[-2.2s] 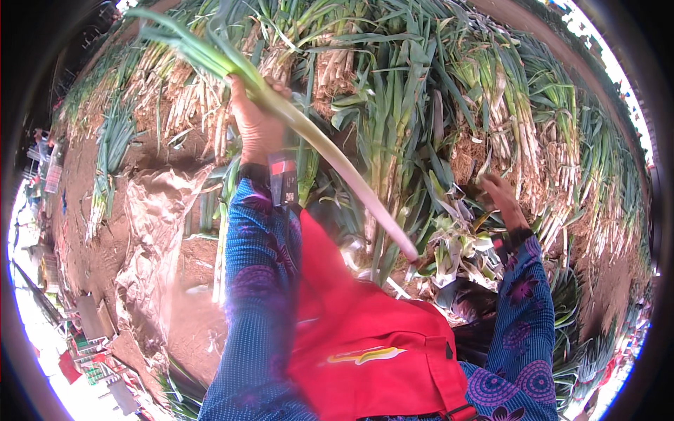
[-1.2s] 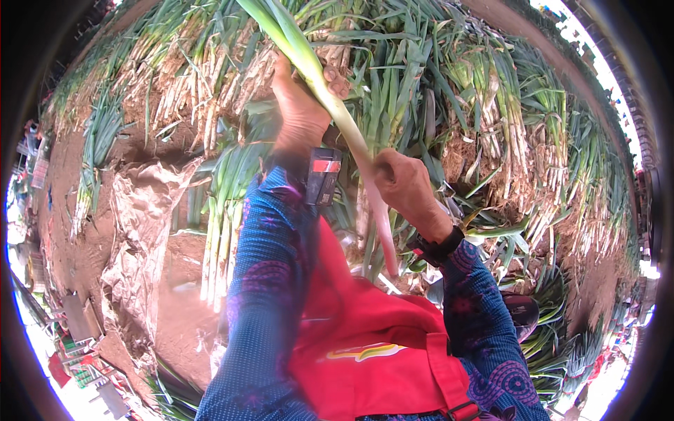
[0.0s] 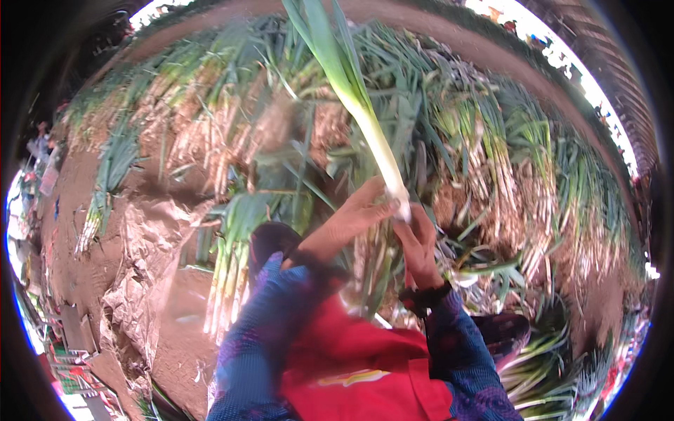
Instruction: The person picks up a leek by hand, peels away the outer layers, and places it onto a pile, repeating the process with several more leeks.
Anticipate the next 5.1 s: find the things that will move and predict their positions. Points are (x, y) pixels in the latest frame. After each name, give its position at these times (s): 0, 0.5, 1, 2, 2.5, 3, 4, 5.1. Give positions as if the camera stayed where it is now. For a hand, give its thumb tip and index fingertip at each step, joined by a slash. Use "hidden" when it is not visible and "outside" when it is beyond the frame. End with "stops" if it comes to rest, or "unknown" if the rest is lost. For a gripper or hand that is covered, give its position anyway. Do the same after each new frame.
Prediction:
leek with long white stalk: (371, 128) (381, 134) (388, 128) (382, 151) (358, 160) (318, 160) (310, 165) (304, 179)
left hand: (397, 199)/(399, 182) (421, 173)/(418, 189) (383, 140)/(405, 135) (384, 137)/(386, 136) (330, 133)/(337, 133) (268, 134)/(269, 135) (242, 114)/(265, 115) (249, 131)/(274, 139)
right hand: (400, 223)/(399, 215) (410, 239)/(409, 232) (422, 243)/(410, 236) (427, 224)/(430, 222) (473, 230)/(465, 232) (510, 245)/(507, 247) (396, 235)/(388, 240) (386, 269)/(382, 258)

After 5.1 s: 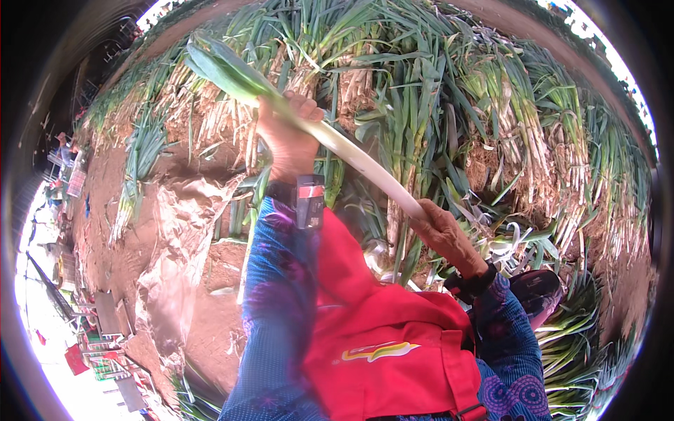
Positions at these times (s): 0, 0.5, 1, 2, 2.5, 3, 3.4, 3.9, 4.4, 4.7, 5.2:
leek with long white stalk: (321, 133) (418, 76) (570, 157) (576, 351) hidden hidden hidden hidden hidden hidden hidden
slender green-stemmed leek: hidden hidden hidden hidden hidden (417, 173) (417, 173) (412, 162) (422, 130) (471, 148) (574, 170)
left hand: (262, 93)/(288, 97) (465, 136)/(453, 132) (546, 220)/(545, 192) (433, 157)/(435, 146) (361, 103)/(360, 92) (360, 92)/(365, 98) (359, 90)/(372, 95) (384, 100)/(390, 108) (386, 103)/(389, 107) (415, 119)/(416, 124) (456, 189)/(453, 188)
right hand: (412, 222)/(408, 211) (472, 234)/(442, 242) (509, 270)/(490, 258) (533, 374)/(530, 370) (578, 286)/(580, 275) (433, 192)/(427, 192) (407, 248)/(404, 245) (404, 221)/(409, 217) (429, 194)/(426, 194) (509, 195)/(508, 202) (612, 205)/(620, 198)

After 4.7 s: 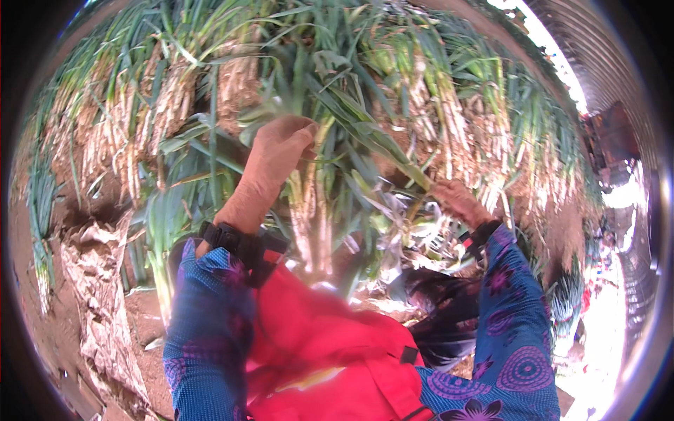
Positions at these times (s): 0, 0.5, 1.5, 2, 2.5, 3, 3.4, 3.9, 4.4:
slender green-stemmed leek: (392, 153) (519, 168) (504, 234) (424, 190) (412, 189) (361, 171) (304, 159) (255, 188) (338, 206)
left hand: (317, 125)/(317, 129) (375, 202)/(370, 198) (363, 128)/(367, 134) (337, 125)/(325, 107) (330, 131)/(321, 118) (331, 122)/(326, 118) (236, 110)/(240, 109) (228, 126)/(234, 122) (331, 150)/(347, 135)
right hand: (434, 188)/(433, 194) (561, 202)/(572, 196) (451, 219)/(468, 210) (380, 197)/(387, 180) (367, 192)/(367, 176) (402, 183)/(401, 180) (461, 201)/(456, 199) (487, 215)/(478, 216) (343, 188)/(329, 182)

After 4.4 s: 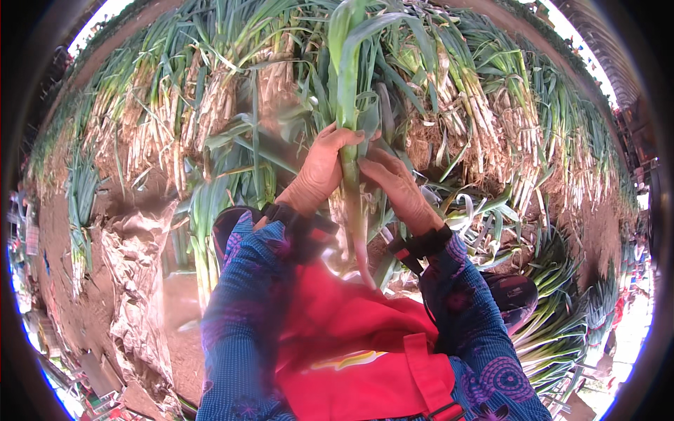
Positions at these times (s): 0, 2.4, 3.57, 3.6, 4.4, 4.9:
slender green-stemmed leek: (350, 163) (333, 131) (351, 166) (352, 165) (285, 140) (251, 146)
left hand: (354, 133)/(369, 121) (301, 83)/(314, 66) (352, 121)/(350, 111) (352, 121)/(351, 111) (243, 90)/(243, 88) (188, 121)/(189, 122)
right hand: (366, 165)/(355, 163) (415, 231)/(417, 239) (366, 190)/(358, 181) (366, 190)/(358, 182) (471, 187)/(467, 192) (527, 211)/(521, 209)

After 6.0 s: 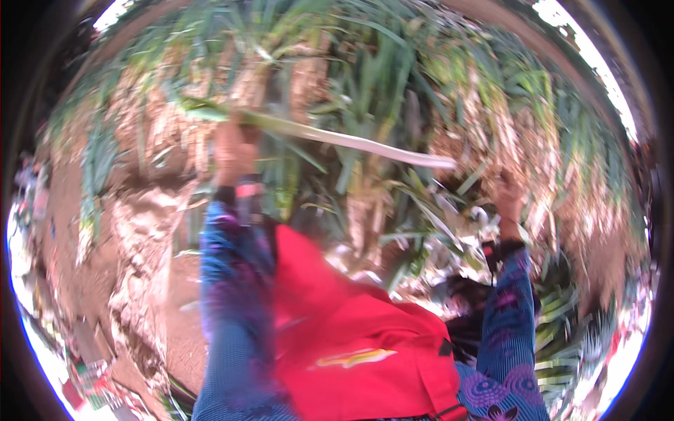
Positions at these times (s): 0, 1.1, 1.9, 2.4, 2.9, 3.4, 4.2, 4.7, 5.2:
slender green-stemmed leek: (290, 128) (504, 186) (558, 322) hidden hidden hidden hidden hidden hidden
leek with long drooping leaves: hidden hidden hidden hidden (382, 176) (351, 182) (468, 140) (537, 136) (555, 133)
left hand: (244, 113)/(242, 110) (297, 114)/(309, 111) (255, 109)/(265, 110) (265, 105)/(282, 95) (303, 81)/(314, 81) (299, 83)/(314, 84) (392, 130)/(393, 130) (437, 178)/(434, 176) (513, 192)/(508, 189)
right hand: (498, 180)/(499, 170) (543, 268)/(551, 261) (561, 336)/(560, 340) (578, 248)/(571, 252) (389, 195)/(383, 195) (348, 226)/(355, 230) (532, 197)/(534, 187) (631, 194)/(634, 182) unknown

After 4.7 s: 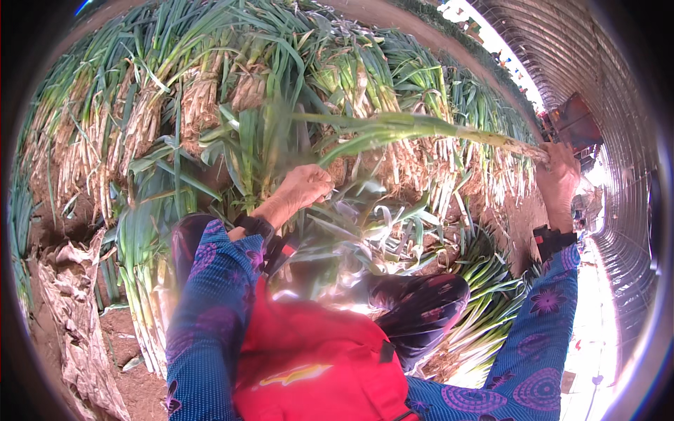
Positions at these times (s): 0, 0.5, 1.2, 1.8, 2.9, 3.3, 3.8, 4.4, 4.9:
leek with long drooping leaves: (432, 127) (450, 121) (321, 117) (311, 135) (311, 155) (313, 162) (296, 146) (225, 136) (266, 139)
left hand: (333, 185)/(330, 183) (411, 184)/(407, 182) (304, 99)/(308, 93) (313, 128)/(309, 118) (308, 140)/(312, 132) (308, 150)/(319, 132) (273, 119)/(289, 106) (164, 105)/(174, 101) (243, 114)/(249, 114)
right hand: (542, 160)/(545, 149) (568, 167)/(572, 152) (381, 205)/(384, 191) (330, 153)/(327, 146) (330, 168)/(319, 164) (318, 180)/(312, 189) (330, 218)/(326, 226) (432, 243)/(443, 248) (311, 196)/(309, 182)

